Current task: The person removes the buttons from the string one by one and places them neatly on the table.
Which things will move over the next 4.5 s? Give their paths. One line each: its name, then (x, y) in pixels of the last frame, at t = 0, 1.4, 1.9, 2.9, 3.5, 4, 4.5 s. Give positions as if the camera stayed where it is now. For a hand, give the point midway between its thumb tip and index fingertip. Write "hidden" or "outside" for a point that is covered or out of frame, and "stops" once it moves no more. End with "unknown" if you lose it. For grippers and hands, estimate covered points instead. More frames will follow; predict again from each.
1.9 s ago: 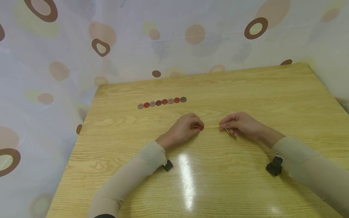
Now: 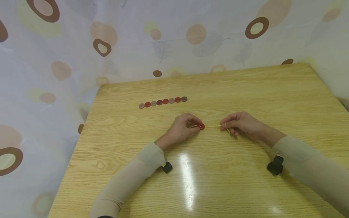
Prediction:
red button: (199, 125) (196, 125) (194, 126) (187, 125) (185, 126) (183, 126) (181, 127)
left hand: (204, 125) (200, 125) (199, 125) (192, 125) (190, 126) stops

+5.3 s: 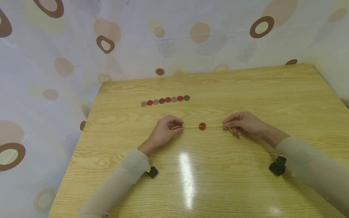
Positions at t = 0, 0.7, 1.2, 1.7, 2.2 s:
red button: (181, 125) (178, 126) (176, 125) (173, 125) (170, 126)
left hand: (187, 126) (184, 126) (181, 125) (179, 125) (176, 126)

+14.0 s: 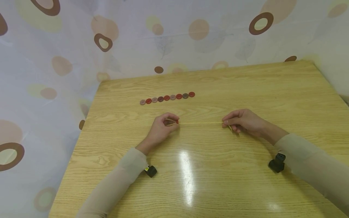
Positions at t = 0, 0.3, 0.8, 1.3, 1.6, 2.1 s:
red button: (178, 122) (177, 122) (175, 121) (172, 121) (171, 122) (168, 122)
left hand: (183, 122) (182, 122) (180, 122) (177, 122) (176, 122) (174, 122)

